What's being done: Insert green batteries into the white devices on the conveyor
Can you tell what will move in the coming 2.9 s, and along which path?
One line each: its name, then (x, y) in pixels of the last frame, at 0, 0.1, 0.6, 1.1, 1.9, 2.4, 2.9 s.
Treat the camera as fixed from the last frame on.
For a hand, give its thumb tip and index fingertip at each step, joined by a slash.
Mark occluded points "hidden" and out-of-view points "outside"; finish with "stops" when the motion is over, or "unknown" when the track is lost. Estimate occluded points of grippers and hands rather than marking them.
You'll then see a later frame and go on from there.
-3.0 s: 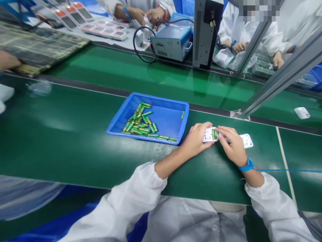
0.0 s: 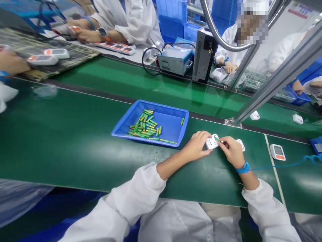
white device with orange-trimmed screen: (212, 141) (211, 142) (211, 143) (211, 145) (215, 144) (288, 163) (290, 159)
white device with orange-trimmed screen: (255, 116) (255, 116) (255, 116) (255, 116) (255, 116) (233, 110) hidden
white device with orange-trimmed screen: (298, 119) (298, 119) (298, 119) (298, 119) (298, 119) (298, 119) (287, 107)
pair of green batteries: (217, 141) (218, 141) (217, 141) (216, 144) (223, 147) hidden hidden
left hand: (210, 150)/(212, 139) (210, 150)/(211, 139) (207, 150)/(211, 139) (210, 151)/(211, 140) (213, 152)/(219, 143) (224, 113)/(224, 105) unknown
right hand: (219, 143)/(218, 143) (218, 144)/(216, 143) (220, 146)/(215, 140) (220, 142)/(215, 138) (221, 150)/(215, 145) (293, 170)/(290, 161) (262, 110)/(265, 109)

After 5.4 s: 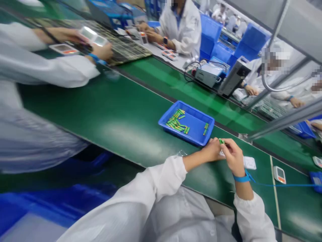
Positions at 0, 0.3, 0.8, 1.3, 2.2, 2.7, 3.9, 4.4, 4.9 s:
white device with orange-trimmed screen: hidden (224, 149) (225, 148) (225, 147) (225, 148) (225, 148) (227, 153) (226, 153) (233, 153)
pair of green batteries: (221, 141) (229, 153) (229, 151) (228, 152) (230, 152) (230, 153) (231, 155) (227, 155) (230, 154)
right hand: (221, 145)/(218, 143) (230, 154)/(228, 152) (231, 154)/(228, 151) (227, 153)/(226, 153) (228, 154)/(227, 153) (229, 154)/(227, 153) (233, 156)/(230, 155) (229, 154)/(227, 153) (228, 157)/(231, 146)

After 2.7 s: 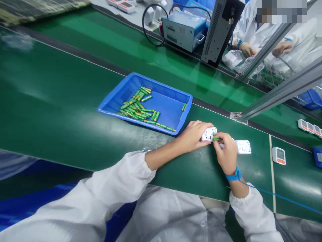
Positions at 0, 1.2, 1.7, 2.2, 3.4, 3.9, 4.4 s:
white device with orange-trimmed screen: (209, 134) (208, 139) (208, 139) (211, 139) (292, 172) stops
left hand: (209, 142)/(213, 128) (206, 146)/(215, 134) (207, 147)/(214, 134) (209, 146)/(216, 134) (214, 153)/(219, 143) unknown
right hand: (216, 140)/(213, 139) (220, 142)/(217, 141) (217, 140)/(215, 139) (214, 143)/(218, 130) (222, 139)/(212, 132) (150, 116)/(148, 111) (143, 111)/(145, 110)

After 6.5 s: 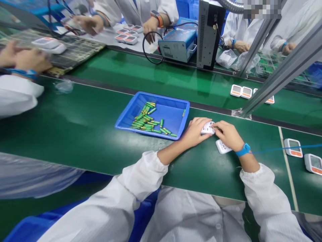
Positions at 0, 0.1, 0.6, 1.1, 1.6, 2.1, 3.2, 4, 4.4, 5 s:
white device with orange-trimmed screen: (208, 128) (208, 128) (208, 128) (207, 128) (208, 128) (207, 127) (208, 128) (207, 127) (215, 130) (281, 146)
left hand: (211, 134)/(212, 121) (211, 134)/(212, 121) (211, 134)/(211, 121) (210, 134)/(211, 120) (210, 134)/(212, 119) (210, 133)/(211, 119) (210, 133)/(212, 122) (210, 132)/(211, 121) (215, 137)/(219, 123) (223, 161)/(233, 157)
right hand: (215, 129)/(210, 128) (216, 126)/(214, 125) (215, 127)/(210, 125) (216, 130)/(211, 122) (216, 130)/(215, 119) (210, 130)/(210, 122) (214, 135)/(211, 131) (211, 133)/(207, 130) (213, 132)/(214, 120) (276, 154)/(274, 142)

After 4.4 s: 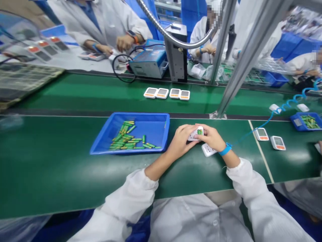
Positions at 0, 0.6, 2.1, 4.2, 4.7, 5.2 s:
white device with orange-trimmed screen: (196, 134) (253, 135) hidden hidden hidden hidden
white device with orange-trimmed screen: (208, 149) (211, 147) hidden hidden (199, 135) (197, 136)
pair of green batteries: hidden hidden (136, 140) (177, 120) (203, 134) (203, 136)
left hand: (198, 140)/(198, 127) (208, 160)/(216, 154) (188, 137)/(196, 133) unknown
right hand: (195, 136)/(194, 125) (250, 142)/(248, 133) (132, 141)/(133, 140) (176, 125)/(175, 120) (204, 133)/(202, 132) (204, 137)/(205, 127)

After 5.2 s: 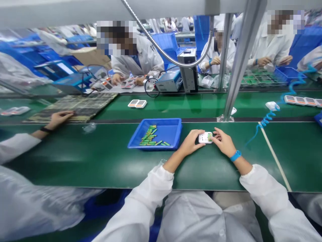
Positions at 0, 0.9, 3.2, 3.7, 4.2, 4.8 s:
white device with orange-trimmed screen: (205, 138) (283, 137) hidden hidden hidden hidden
white device with orange-trimmed screen: (233, 111) (219, 110) hidden (201, 135) (199, 134) (197, 134)
pair of green batteries: hidden hidden (151, 132) (204, 130) (208, 132) (211, 132)
left hand: (206, 144)/(205, 133) (217, 115)/(216, 108) unknown
right hand: (211, 138)/(212, 129) (284, 144)/(278, 138) (149, 136)/(150, 134) (200, 131)/(204, 130) (206, 128)/(206, 128) (209, 127)/(210, 126)

